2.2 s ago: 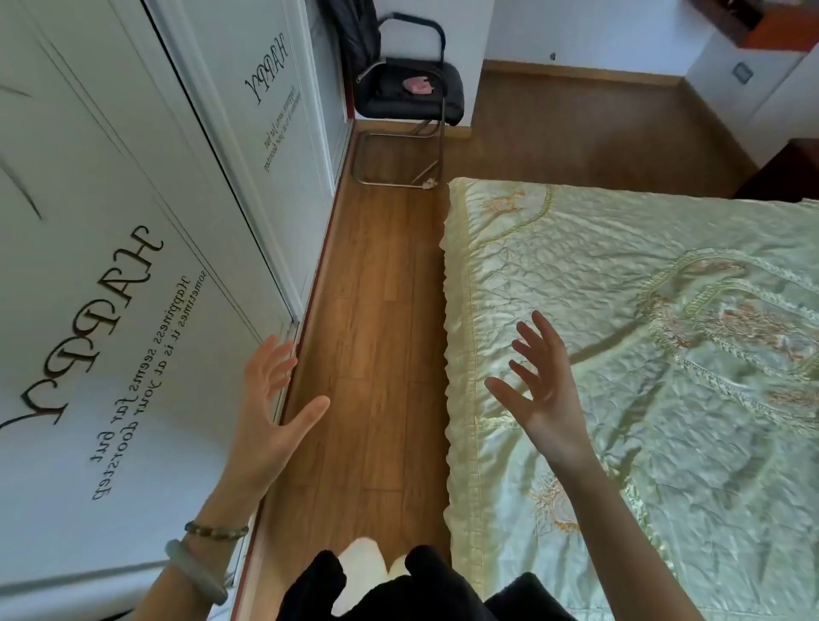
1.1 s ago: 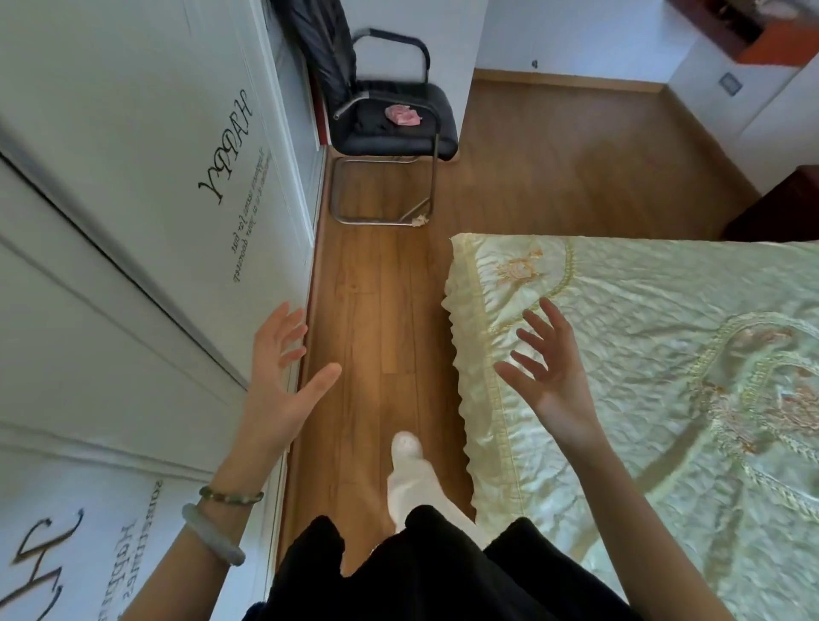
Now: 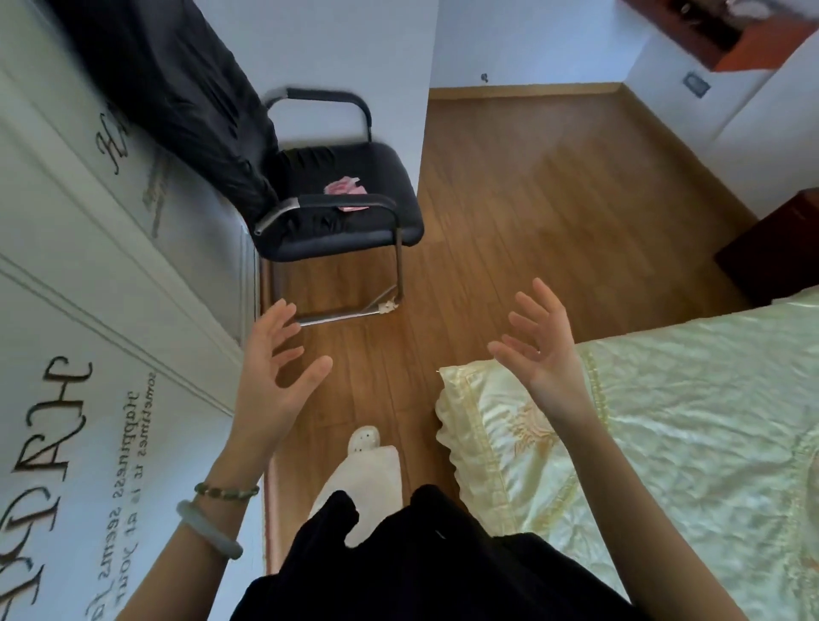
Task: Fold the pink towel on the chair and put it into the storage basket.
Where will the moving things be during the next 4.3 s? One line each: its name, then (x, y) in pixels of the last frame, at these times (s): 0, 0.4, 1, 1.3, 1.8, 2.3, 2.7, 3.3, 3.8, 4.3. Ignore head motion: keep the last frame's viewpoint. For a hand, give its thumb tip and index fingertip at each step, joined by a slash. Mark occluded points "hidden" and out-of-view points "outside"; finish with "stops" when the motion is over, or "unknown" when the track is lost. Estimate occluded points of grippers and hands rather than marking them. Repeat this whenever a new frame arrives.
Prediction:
left hand: (331, 357)/(291, 302) (359, 187)/(342, 142) (444, 112)/(431, 82) (469, 76)/(458, 45) (461, 56)/(446, 32) (420, 16)/outside (388, 23)/(357, 22) (375, 46)/(352, 43) (375, 140)/(367, 140) (381, 196)/(372, 196)
right hand: (488, 344)/(531, 280) (477, 212)/(524, 172) (533, 125)/(572, 100) (557, 76)/(589, 55) (534, 46)/(552, 18) (473, 4)/outside (417, 1)/outside (371, 26)/(348, 15) (355, 115)/(342, 115) (352, 171)/(341, 175)

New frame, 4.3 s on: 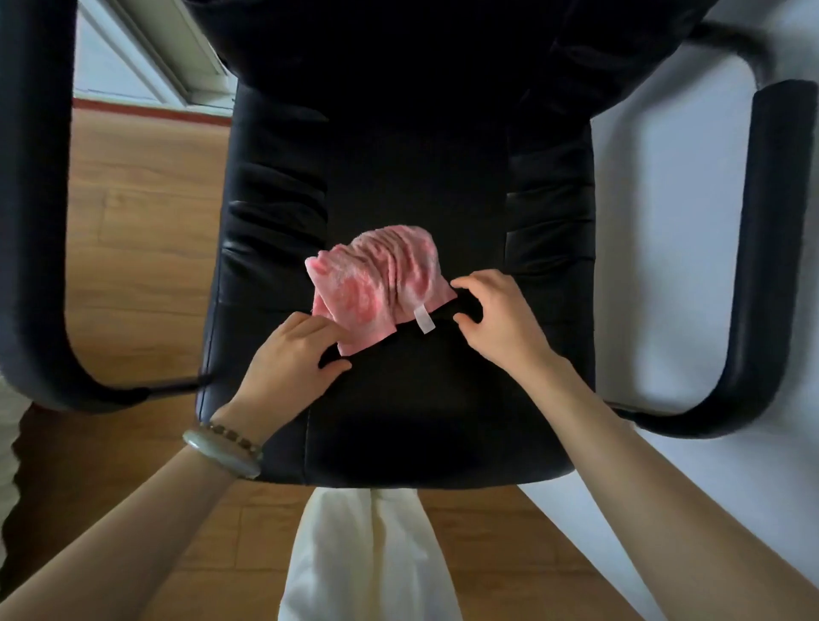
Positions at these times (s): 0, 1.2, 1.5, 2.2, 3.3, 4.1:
pink towel: (380, 286) (384, 150) outside (392, 363) (397, 344) (394, 341)
left hand: (339, 377)/(344, 350) outside outside (241, 462)/(257, 460) (304, 297)/(287, 275) (481, 405)/(490, 393)
right hand: (458, 313)/(455, 279) (687, 51)/(653, 33) outside (524, 454)/(514, 458) (490, 299)/(494, 281) (481, 307)/(479, 297)

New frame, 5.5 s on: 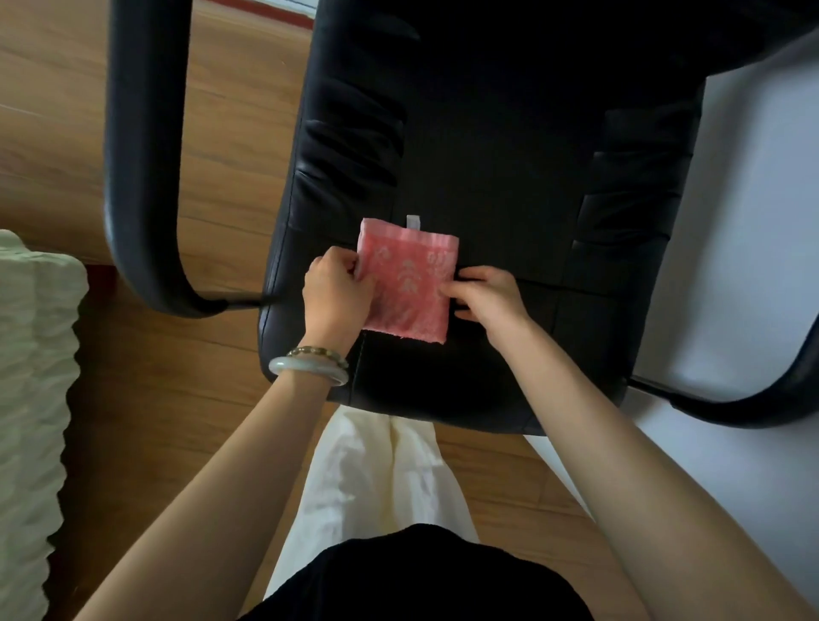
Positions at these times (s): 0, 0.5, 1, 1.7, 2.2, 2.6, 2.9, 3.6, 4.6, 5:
pink towel: (406, 280) (416, 277) (554, 278) hidden hidden hidden hidden hidden hidden hidden
left hand: (366, 270)/(357, 258) (378, 271)/(387, 263) (456, 277)/(494, 199) unknown
right hand: (439, 287)/(457, 272) (455, 289)/(450, 274) (690, 335)/(705, 222) unknown

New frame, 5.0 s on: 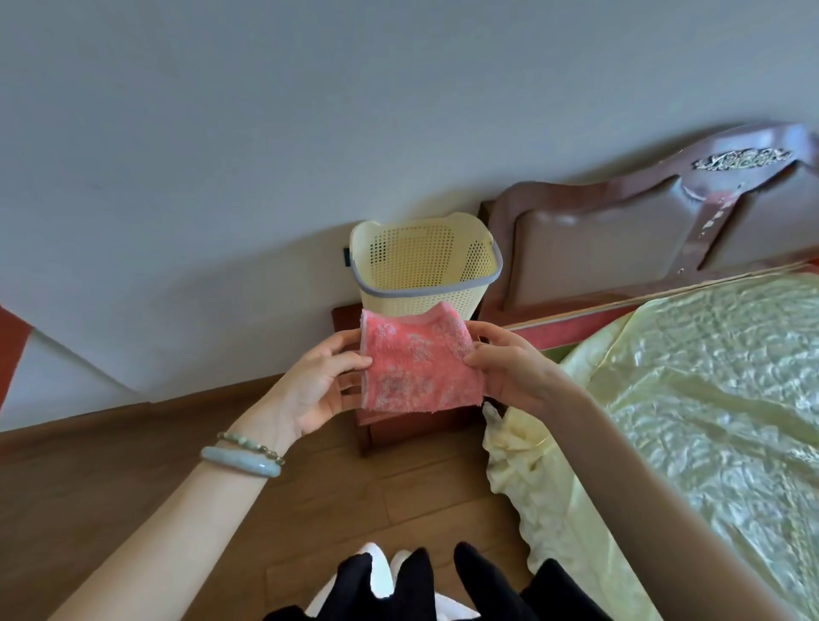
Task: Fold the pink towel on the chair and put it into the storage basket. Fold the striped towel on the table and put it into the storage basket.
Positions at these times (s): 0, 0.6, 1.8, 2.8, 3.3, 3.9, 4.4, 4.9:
pink towel: (420, 361) (427, 239) (402, 300) (402, 290) (402, 290) (402, 290) hidden hidden
left hand: (374, 356)/(382, 335) (395, 246)/(400, 232) (384, 297)/(383, 296) (411, 214)/(392, 190) (419, 134)/(378, 89) (181, 239)/(23, 158) unknown
right hand: (463, 363)/(444, 333) (458, 242)/(446, 231) (417, 297)/(410, 289) (426, 212)/(421, 183) (432, 133)/(416, 66) (198, 216)/(94, 103) outside outside

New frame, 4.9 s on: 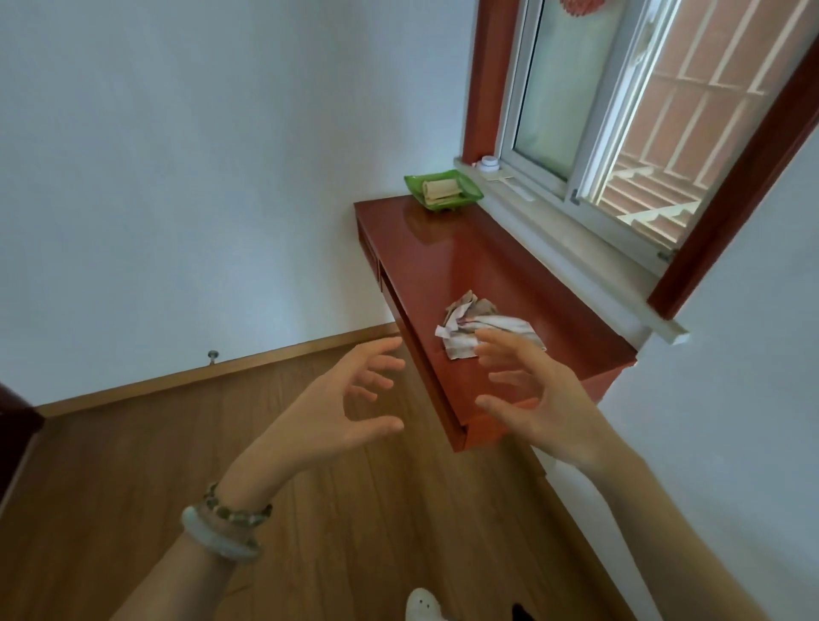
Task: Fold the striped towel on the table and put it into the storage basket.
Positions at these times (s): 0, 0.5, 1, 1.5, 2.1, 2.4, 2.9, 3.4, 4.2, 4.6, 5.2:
brown striped towel: (484, 328) (484, 328) (484, 328) (484, 328) (485, 331) (479, 315) (475, 280) (489, 221) (553, 176) (520, 179) (467, 273)
left hand: (411, 421)/(405, 336) (404, 299)/(411, 259) (407, 246)/(420, 235) (453, 290)/(465, 289) (459, 307)/(461, 315) (467, 297)/(466, 297) (465, 259)/(465, 254) (505, 134)/(503, 123) (549, 67)/(550, 65) (497, 116)/(494, 107) (444, 235)/(445, 235)
right hand: (474, 400)/(474, 327) (457, 280)/(456, 253) (445, 266)/(453, 246) (449, 333)/(459, 331) (458, 344)/(458, 346) (487, 317)/(481, 317) (528, 243)/(524, 238) (579, 164)/(572, 159) (649, 91)/(641, 94) (578, 149)/(570, 148) (488, 296)/(484, 298)

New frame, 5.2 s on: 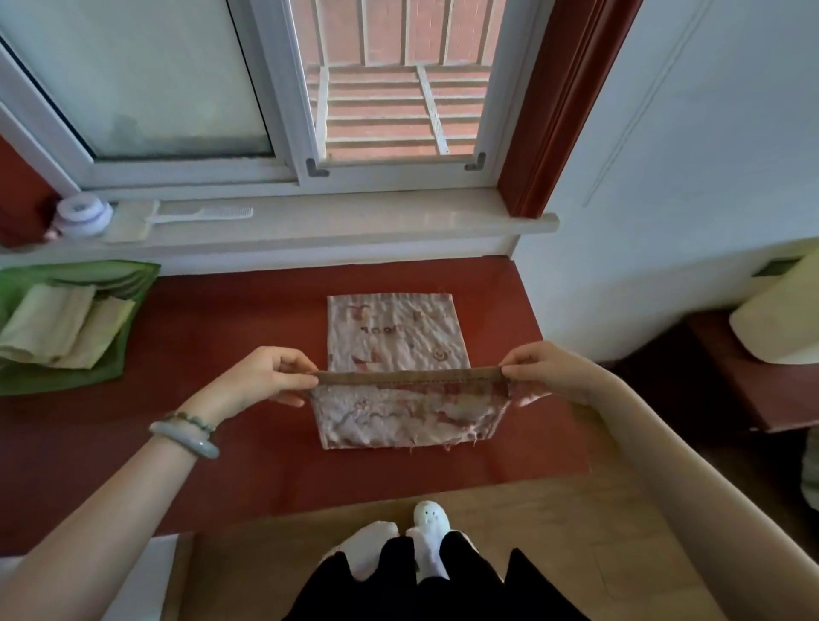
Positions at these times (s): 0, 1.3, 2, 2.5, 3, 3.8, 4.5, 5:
brown striped towel: (403, 378) (398, 342) (396, 349) (397, 402) (397, 380) stops
left hand: (315, 385)/(317, 382) (352, 374)/(352, 363) (321, 419)/(324, 417) (322, 470)/(324, 469) (322, 357)/(322, 359) (376, 400)/(356, 370) (355, 392)/(326, 352) (333, 387)/(315, 371)
right hand: (506, 373)/(500, 380) (458, 361)/(453, 356) (487, 410)/(474, 405) (496, 438)/(485, 445) (466, 346)/(462, 338) (385, 398)/(392, 362) (435, 390)/(439, 343) (391, 406)/(392, 351)

